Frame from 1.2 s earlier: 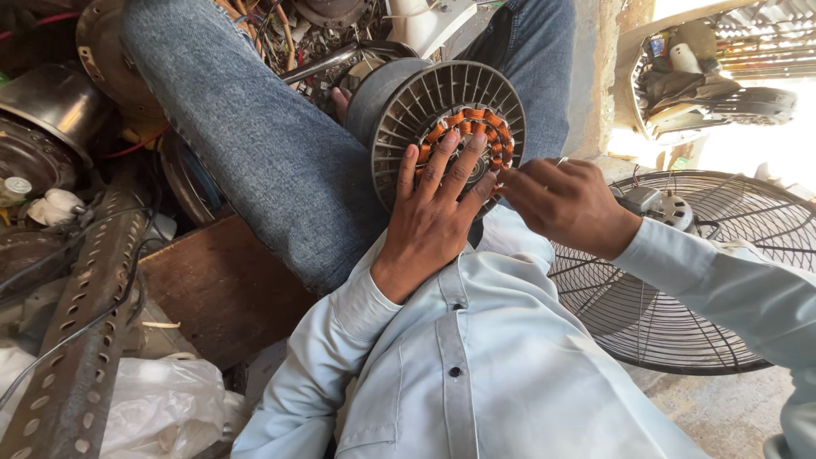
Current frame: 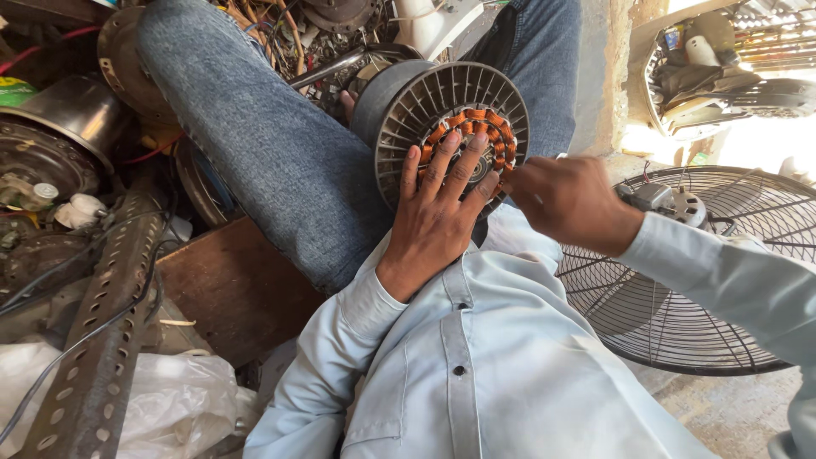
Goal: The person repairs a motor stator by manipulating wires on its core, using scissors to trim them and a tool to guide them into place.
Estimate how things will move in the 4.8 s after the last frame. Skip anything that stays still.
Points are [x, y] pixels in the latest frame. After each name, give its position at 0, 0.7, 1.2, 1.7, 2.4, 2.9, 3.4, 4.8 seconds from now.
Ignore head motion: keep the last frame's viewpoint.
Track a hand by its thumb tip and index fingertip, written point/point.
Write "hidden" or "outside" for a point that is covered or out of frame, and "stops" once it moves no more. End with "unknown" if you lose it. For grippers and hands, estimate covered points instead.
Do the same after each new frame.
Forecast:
motor stator with copper coils in round finned housing: [450, 138] [452, 144] [451, 145] [451, 145] [480, 152] [495, 137] [492, 141] [484, 150]
orange-handled scissors: hidden hidden hidden hidden hidden hidden outside [517, 240]
left hand: [476, 196]/[496, 176] [478, 201]/[495, 178] [474, 201]/[494, 178] [475, 200]/[493, 178] [525, 189]/[520, 182] [512, 190]/[505, 184] [507, 204]/[495, 199] [501, 210]/[488, 204]

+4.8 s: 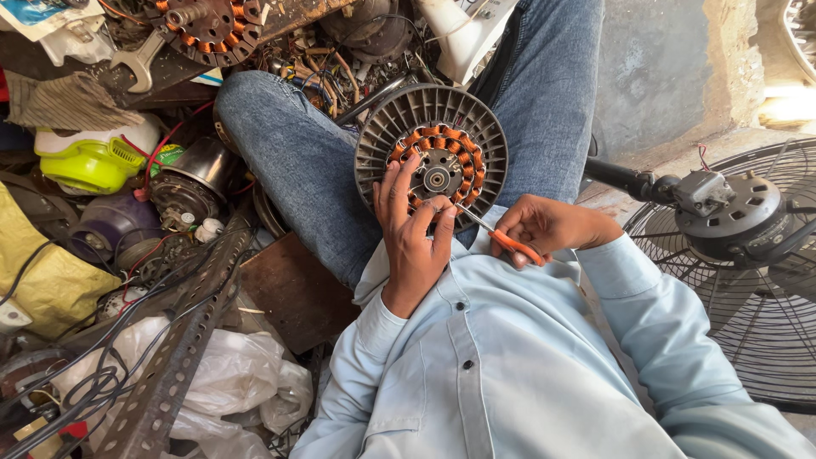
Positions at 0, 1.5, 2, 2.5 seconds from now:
motor stator with copper coils in round finned housing: [431, 158] [424, 152] [432, 137] [424, 145]
left hand: [453, 210]/[449, 204] [370, 204]/[329, 163] [437, 231]/[425, 107] [440, 214]/[427, 114]

